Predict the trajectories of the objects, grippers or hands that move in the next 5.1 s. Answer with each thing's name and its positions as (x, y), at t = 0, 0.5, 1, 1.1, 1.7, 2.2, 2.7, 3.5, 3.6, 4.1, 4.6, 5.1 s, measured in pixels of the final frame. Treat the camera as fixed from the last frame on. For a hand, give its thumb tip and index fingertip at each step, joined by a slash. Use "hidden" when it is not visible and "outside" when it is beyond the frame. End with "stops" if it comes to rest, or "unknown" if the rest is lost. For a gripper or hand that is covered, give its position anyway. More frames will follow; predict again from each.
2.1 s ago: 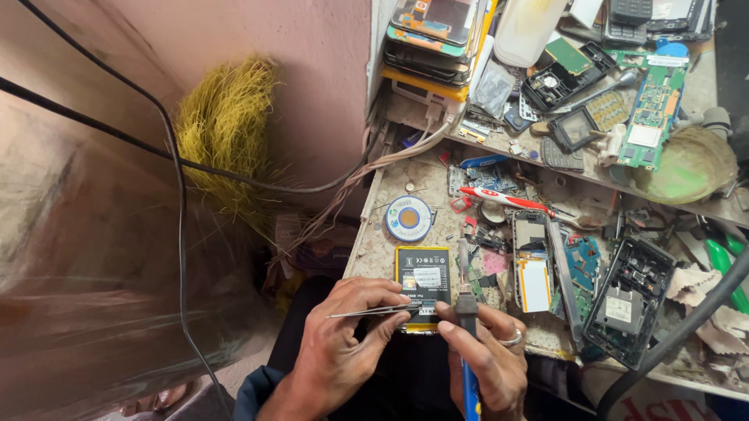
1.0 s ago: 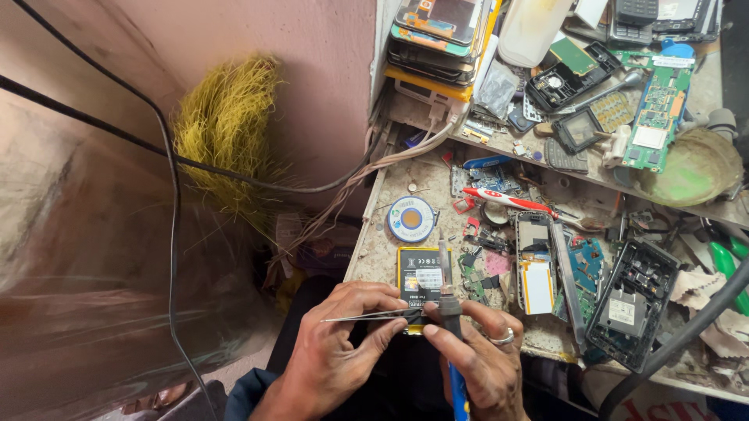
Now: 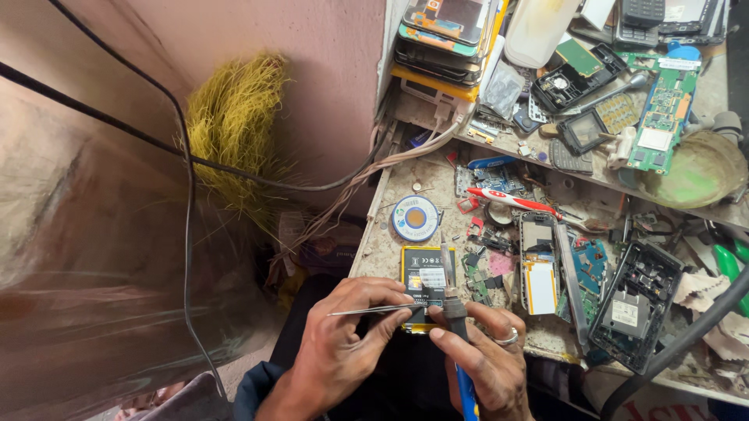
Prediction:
metal tweezers: (376, 310) (378, 314) (374, 309) (377, 308) (376, 312) (378, 288) (384, 292) (377, 328) (379, 328) stops
blue-handled soldering iron: (455, 317) (461, 317) (475, 320) (473, 320) (481, 323) (486, 324) (487, 326) (533, 365) (543, 376) (531, 389) (515, 392) (513, 391)
left hand: (407, 318)/(401, 300) (408, 321)/(405, 304) (410, 316)/(402, 297) (411, 316)/(402, 296) (410, 319)/(405, 301) (410, 311)/(410, 289) (413, 314)/(413, 292) (414, 341)/(412, 322) stops
right hand: (444, 337)/(438, 331) (450, 336)/(442, 330) (462, 335)/(455, 332) (463, 336)/(457, 334) (467, 339)/(467, 337) (471, 341)/(473, 339) (470, 344)/(475, 340) (535, 407)/(545, 377) outside/(569, 385) (562, 420)/(553, 391) (535, 402)/(537, 389) (535, 398)/(536, 389)

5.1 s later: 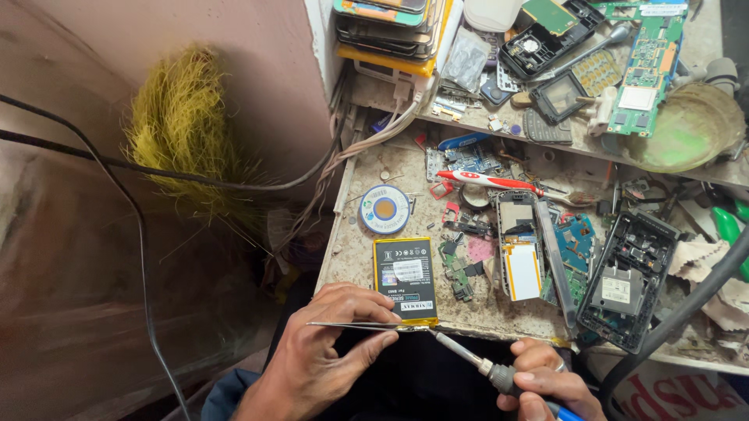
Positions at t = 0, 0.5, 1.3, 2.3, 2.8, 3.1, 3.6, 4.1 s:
right hand: (528, 385)/(528, 375) (531, 385)/(528, 374) (532, 387)/(527, 373) (512, 387)/(518, 373) (513, 386)/(519, 371) (510, 386)/(515, 370) stops

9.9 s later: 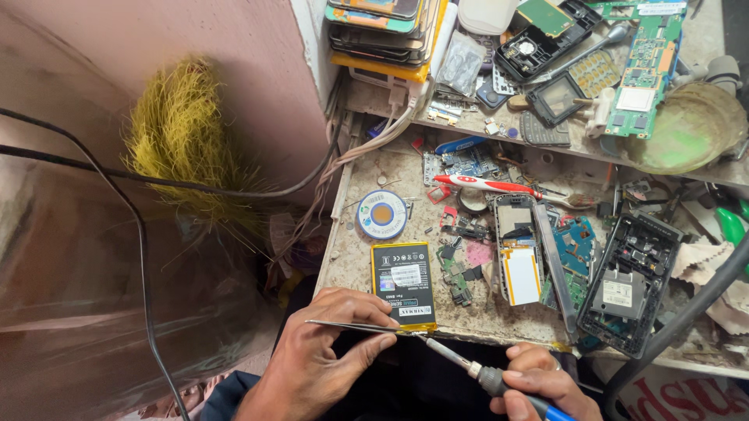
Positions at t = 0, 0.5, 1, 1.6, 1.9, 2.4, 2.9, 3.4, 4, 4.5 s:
blue-handled soldering iron: (493, 381) (497, 382) (517, 328) (448, 262) (448, 261) (450, 261) (455, 264) (508, 386) (493, 386) (494, 387)
right hand: (508, 386)/(514, 374) (513, 388)/(519, 378) (530, 346)/(540, 321) (444, 278)/(464, 260) (441, 277)/(460, 256) (446, 277)/(466, 260) (454, 284)/(474, 265) (534, 386)/(537, 377) (514, 387)/(517, 375) (511, 388)/(517, 377)

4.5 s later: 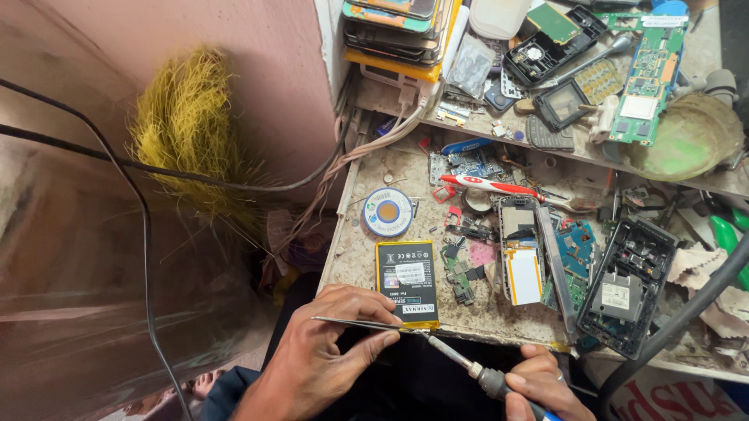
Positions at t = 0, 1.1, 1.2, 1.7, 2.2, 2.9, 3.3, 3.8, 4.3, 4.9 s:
right hand: (510, 384)/(517, 373) (507, 386)/(517, 375) (506, 387)/(516, 375) (505, 384)/(516, 374) (506, 386)/(517, 375) (509, 386)/(520, 376) (515, 385)/(524, 374) (517, 384)/(527, 373) (522, 382)/(530, 372) (526, 383)/(533, 375)

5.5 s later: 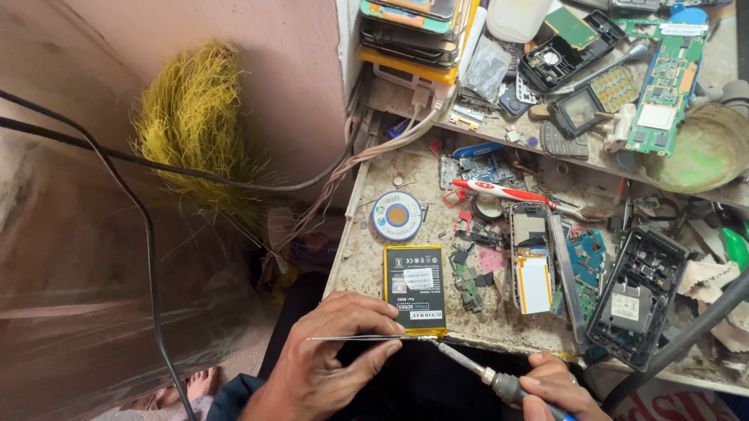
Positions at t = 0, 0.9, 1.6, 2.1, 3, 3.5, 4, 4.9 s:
blue-handled soldering iron: (507, 387) (505, 386) (504, 386) (504, 386) (500, 385) (499, 386) (498, 387) (486, 408)
right hand: (529, 388)/(534, 379) (527, 387)/(531, 377) (526, 387)/(529, 376) (526, 386)/(529, 375) (523, 384)/(524, 374) (520, 384)/(524, 375) (517, 384)/(522, 376) (494, 408)/(509, 405)

